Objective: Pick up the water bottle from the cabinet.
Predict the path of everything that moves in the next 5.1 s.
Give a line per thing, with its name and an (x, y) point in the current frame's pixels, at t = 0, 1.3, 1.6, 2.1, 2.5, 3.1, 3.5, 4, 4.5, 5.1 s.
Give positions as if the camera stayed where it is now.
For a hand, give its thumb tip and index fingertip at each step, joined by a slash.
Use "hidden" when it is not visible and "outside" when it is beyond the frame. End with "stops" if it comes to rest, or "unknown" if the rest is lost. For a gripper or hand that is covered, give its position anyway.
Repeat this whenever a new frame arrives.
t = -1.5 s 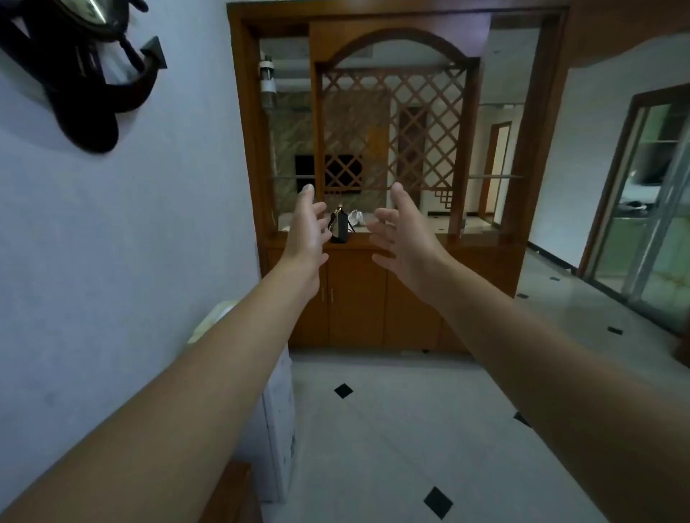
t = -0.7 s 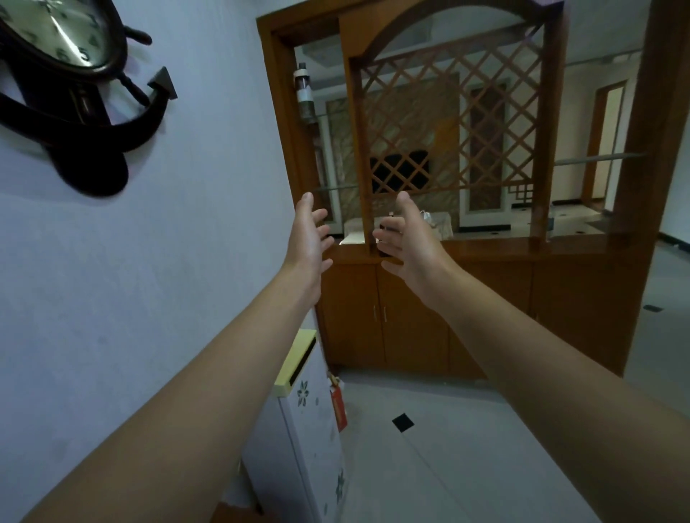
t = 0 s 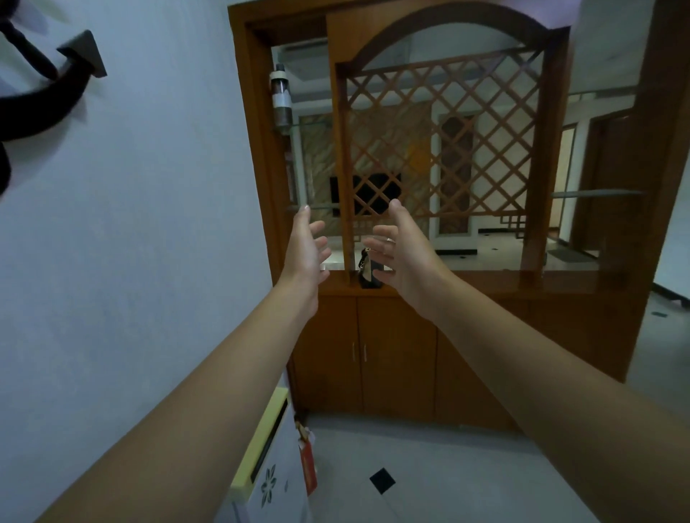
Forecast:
left hand: (307, 208)/(327, 219) (312, 180)/(316, 187) (311, 173)/(318, 178) (308, 182)/(314, 187) (302, 180)/(304, 186) (288, 160)/(290, 164) (280, 149)/(285, 151) (271, 131)/(277, 130) (273, 113)/(274, 112) (272, 102)/(273, 104)
right hand: (388, 205)/(372, 229) (357, 180)/(348, 193) (351, 165)/(346, 172) (337, 174)/(334, 181) (328, 173)/(322, 180) (315, 155)/(310, 159) (308, 148)/(304, 150) (299, 129)/(293, 129) (296, 106)/(295, 114) (290, 93)/(286, 98)

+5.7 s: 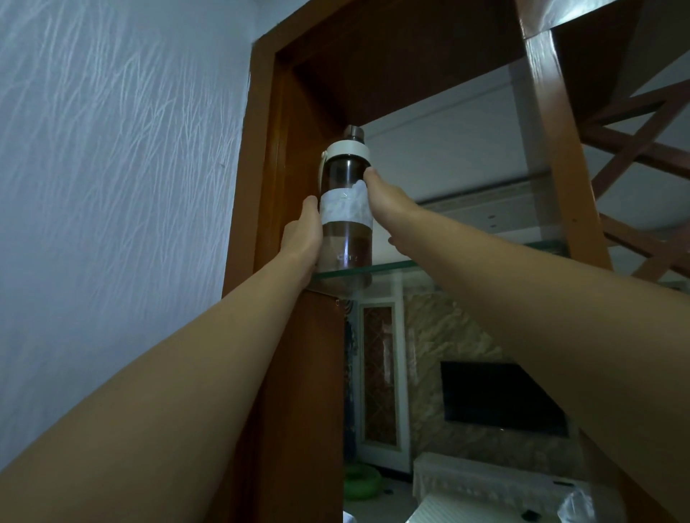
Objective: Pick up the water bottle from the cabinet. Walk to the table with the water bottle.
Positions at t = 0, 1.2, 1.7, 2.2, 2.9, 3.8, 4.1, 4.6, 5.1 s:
translucent brown water bottle with white lid and label: (347, 209) (352, 199) (361, 192) (358, 192) (358, 186) (355, 158) (344, 193) (330, 305) (394, 454)
left hand: (313, 198)/(334, 225) (323, 185)/(354, 216) (332, 187)/(363, 208) (326, 190)/(358, 211) (320, 182)/(351, 200) (306, 147)/(343, 180) (283, 181)/(328, 215) (247, 306)/(312, 322) (304, 500)/(387, 496)
right hand: (369, 169)/(373, 191) (384, 157)/(389, 179) (376, 130)/(395, 163) (355, 136)/(383, 173) (351, 125)/(363, 167) (346, 74)/(356, 131) (328, 102)/(336, 165) (303, 215)/(317, 268) (399, 407)/(387, 419)

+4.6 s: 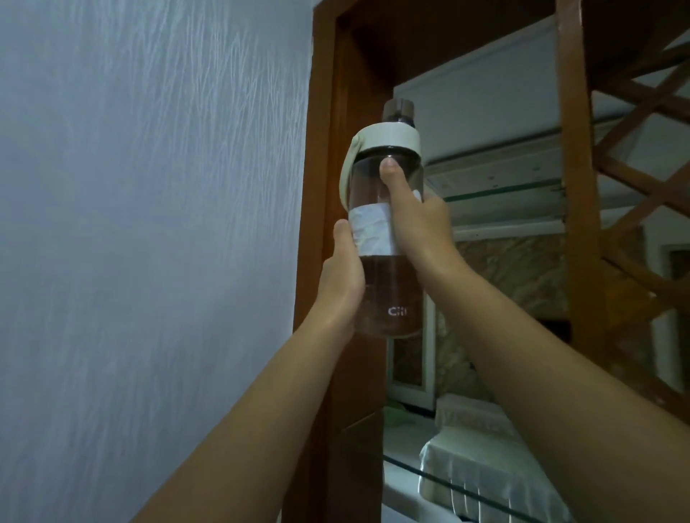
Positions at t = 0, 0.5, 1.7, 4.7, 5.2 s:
translucent brown water bottle with white lid and label: (386, 230) (430, 331) outside hidden hidden
left hand: (340, 220)/(376, 237) (383, 314)/(425, 330) outside unknown
right hand: (381, 160)/(382, 199) (437, 267)/(427, 289) outside unknown

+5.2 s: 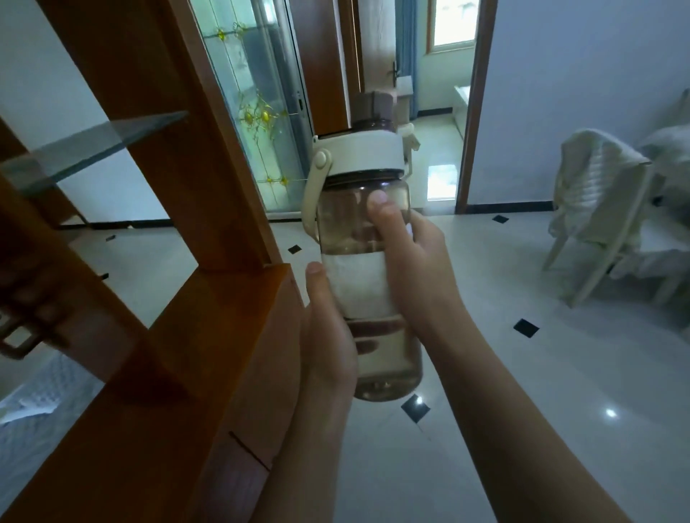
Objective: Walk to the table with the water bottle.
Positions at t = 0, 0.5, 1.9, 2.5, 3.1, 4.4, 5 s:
translucent brown water bottle with white lid and label: (368, 276) (395, 197) (366, 112) (316, 103) (277, 107) (174, 107) (123, 121)
right hand: (376, 194)/(359, 216) (404, 131)/(388, 157) (366, 78)/(359, 95) (311, 71)/(308, 89) (270, 80)/(269, 95) (162, 82)/(163, 96) (109, 102)/(111, 117)

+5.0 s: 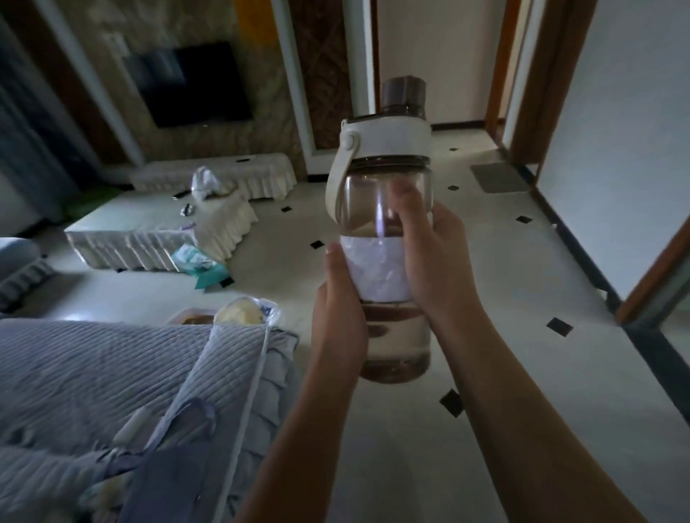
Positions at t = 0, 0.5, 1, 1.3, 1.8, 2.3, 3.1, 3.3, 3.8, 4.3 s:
translucent brown water bottle with white lid and label: (386, 260) (355, 195) (325, 148) (322, 144) (336, 132) (318, 131) (267, 124) (261, 123) (244, 110) (208, 114)
left hand: (330, 245)/(391, 263) (315, 190)/(357, 198) (300, 148)/(330, 152) (299, 143)/(323, 149) (316, 130)/(335, 140) (299, 129)/(315, 138) (251, 124)/(266, 130) (246, 123)/(259, 129) (230, 105)/(240, 120) (194, 113)/(207, 124)
right hand: (391, 183)/(375, 222) (354, 137)/(344, 171) (318, 102)/(320, 134) (317, 105)/(316, 131) (333, 99)/(328, 120) (313, 101)/(310, 120) (258, 98)/(260, 117) (253, 95)/(253, 117) (238, 85)/(234, 103) (200, 89)/(198, 107)

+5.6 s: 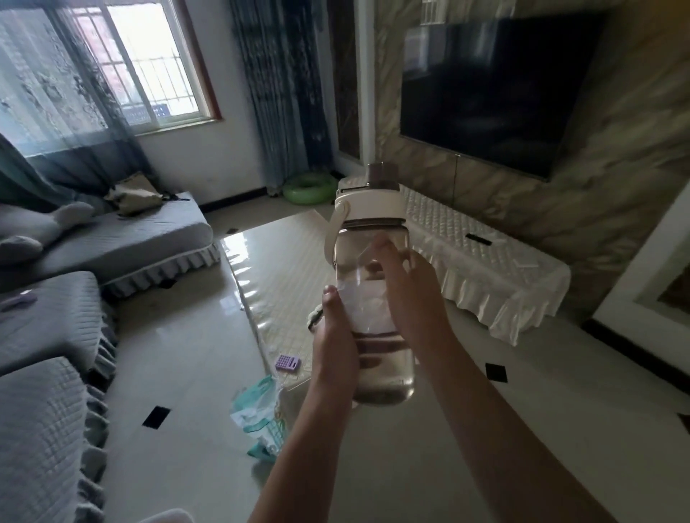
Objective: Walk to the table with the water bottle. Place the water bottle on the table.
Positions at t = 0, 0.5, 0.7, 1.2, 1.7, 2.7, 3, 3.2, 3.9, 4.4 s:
translucent brown water bottle with white lid and label: (373, 302) (436, 240) (440, 215) (417, 212) (402, 222) (369, 287) (362, 302) (358, 311) stops
left hand: (330, 286)/(375, 301) (402, 226)/(432, 248) (410, 204)/(438, 221) (390, 205)/(414, 220) (376, 218)/(395, 228) (353, 284)/(363, 289) (347, 302)/(357, 301) (343, 312)/(355, 306) stops
right hand: (375, 233)/(365, 255) (441, 183)/(432, 210) (447, 162)/(438, 187) (420, 171)/(411, 193) (398, 191)/(392, 209) (366, 263)/(361, 277) (360, 282)/(354, 291) (355, 293)/(351, 300) (355, 298)/(350, 301) (355, 300)/(349, 297)

